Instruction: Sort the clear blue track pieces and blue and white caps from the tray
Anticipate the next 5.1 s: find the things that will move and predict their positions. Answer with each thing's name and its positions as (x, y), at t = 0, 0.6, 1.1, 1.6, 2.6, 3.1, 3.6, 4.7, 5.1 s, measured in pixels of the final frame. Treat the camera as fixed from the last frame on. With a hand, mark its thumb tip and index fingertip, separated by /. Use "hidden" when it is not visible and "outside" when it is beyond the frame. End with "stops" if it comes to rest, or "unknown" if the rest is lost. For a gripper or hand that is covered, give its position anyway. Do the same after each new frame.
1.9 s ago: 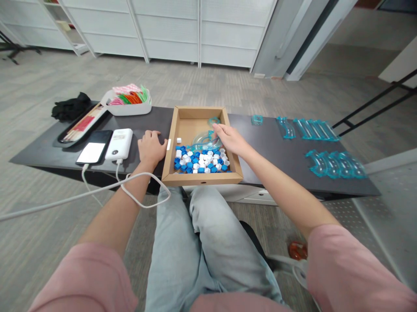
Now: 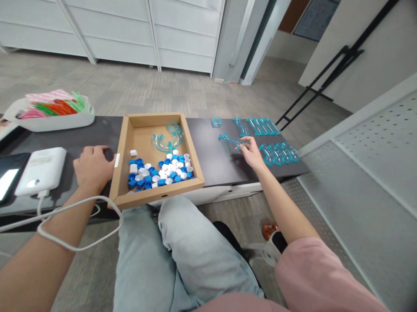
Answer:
long clear blue track piece: (233, 141) (229, 143) (231, 128) stops
short clear blue track piece: (173, 128) (173, 128) (173, 128) (173, 128) (173, 128) (173, 113) (215, 129) (218, 130) (218, 131)
left hand: (114, 154)/(107, 149) (117, 153)/(105, 148) (115, 151)/(102, 150) (115, 151)/(102, 150) (114, 152)/(105, 149) (116, 153)/(107, 149) (115, 152)/(105, 150) (112, 164)/(98, 150) unknown
right hand: (237, 145)/(241, 140) (235, 151)/(232, 145) (236, 135)/(232, 130) (237, 134)/(234, 129) (171, 128)/(171, 128) (167, 113)/(169, 116) (214, 131)/(215, 128) (215, 119)/(217, 116) (225, 116)/(227, 123)

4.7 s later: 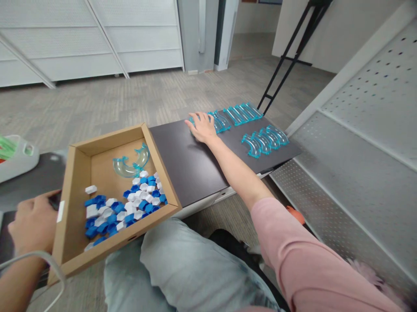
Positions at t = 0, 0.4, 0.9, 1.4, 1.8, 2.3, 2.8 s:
right hand: (185, 120)/(189, 115) (196, 114)/(203, 120) (197, 124)/(192, 121) (200, 123)/(194, 121) (180, 128)/(175, 129) (139, 169)/(137, 163) (127, 163)/(127, 164)

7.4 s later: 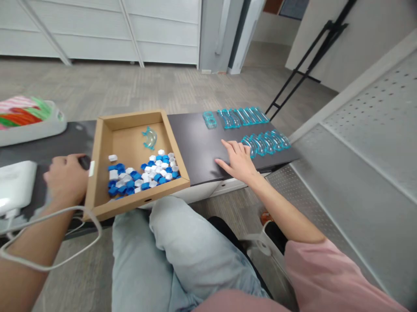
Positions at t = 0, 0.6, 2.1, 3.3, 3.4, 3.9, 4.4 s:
curved clear blue track piece: (150, 139) (140, 135) (240, 151) stops
blue cap: hidden hidden (152, 158) (159, 154) (153, 150) (181, 121) (179, 132)
left hand: (89, 159)/(77, 159) (89, 163)/(80, 158) (102, 162)/(87, 156) (92, 161)/(84, 156) (87, 161)/(83, 156) (79, 163)/(82, 158) (81, 164)/(79, 159)
right hand: (215, 158)/(217, 140) (146, 143)/(147, 142) (235, 162)/(235, 157) (158, 158)/(155, 160) (150, 154)/(146, 155) (176, 122)/(175, 121) (181, 133)/(175, 126)

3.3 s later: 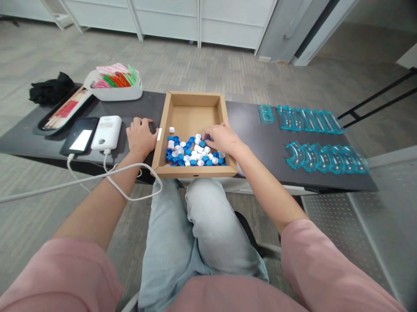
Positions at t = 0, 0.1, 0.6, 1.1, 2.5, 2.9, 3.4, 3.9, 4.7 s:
blue cap: (207, 137) (204, 132) (237, 109) (230, 120) (233, 116) stops
white cap: hidden hidden (204, 132) (204, 132) (204, 132) (204, 132) (204, 132) (203, 133) (230, 127)
left hand: (157, 128)/(151, 122) (154, 127)/(151, 122) (149, 127)/(150, 123) stops
right hand: (207, 140)/(203, 141) (202, 135)/(198, 135) (232, 110)/(231, 109) (231, 122)/(227, 114) (234, 115)/(236, 113) (235, 125)/(235, 116) (223, 115)/(219, 113) (202, 133)/(203, 139) (226, 132)/(229, 129)

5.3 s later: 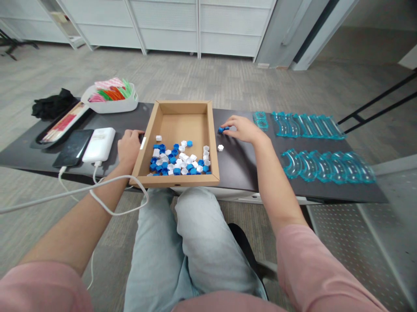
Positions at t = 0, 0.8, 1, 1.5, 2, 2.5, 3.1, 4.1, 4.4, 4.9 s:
blue cap: (226, 128) (226, 121) stops
blue cap: (190, 143) (190, 143) (190, 143) (217, 115) (226, 124) stops
white cap: (184, 143) (184, 143) (184, 143) (184, 143) (184, 143) (182, 144) (223, 125) hidden hidden hidden
right hand: (223, 132)/(219, 129) (218, 120)/(213, 118) (189, 135)/(188, 135) (214, 119)/(211, 115) (224, 124)/(228, 118) (187, 146)/(180, 145) (221, 126)/(225, 125) (209, 131)/(208, 128) (184, 159)/(179, 159) (180, 159)/(180, 159)

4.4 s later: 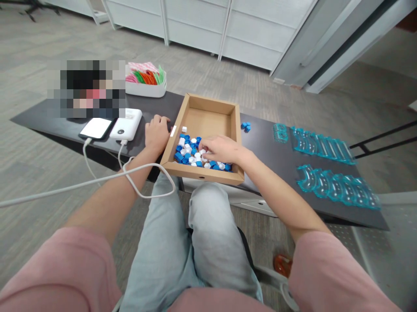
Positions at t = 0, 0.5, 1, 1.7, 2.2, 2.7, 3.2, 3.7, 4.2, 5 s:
white cap: (203, 152) (202, 152) (245, 125) (247, 152) (247, 153) (251, 150) (247, 152) stops
white cap: hidden hidden (204, 139) (204, 139) (204, 139) (204, 139) (204, 139) (204, 139) (212, 140) (248, 147)
left hand: (167, 126)/(170, 121) (166, 126)/(170, 121) (168, 127)/(169, 121) (168, 126)/(167, 122) (168, 123)/(168, 123) (173, 124)/(172, 118) (173, 117)/(175, 118) (167, 122)/(170, 113) (170, 116)/(172, 115) (169, 123)/(168, 114)
right hand: (206, 154)/(201, 153) (201, 154)/(201, 154) (244, 127)/(242, 123) (247, 151)/(253, 146) (246, 157)/(247, 151) (247, 153)/(249, 149) (245, 158)/(245, 146) (241, 137)/(240, 138) (212, 142)/(208, 142) (248, 153)/(245, 145)

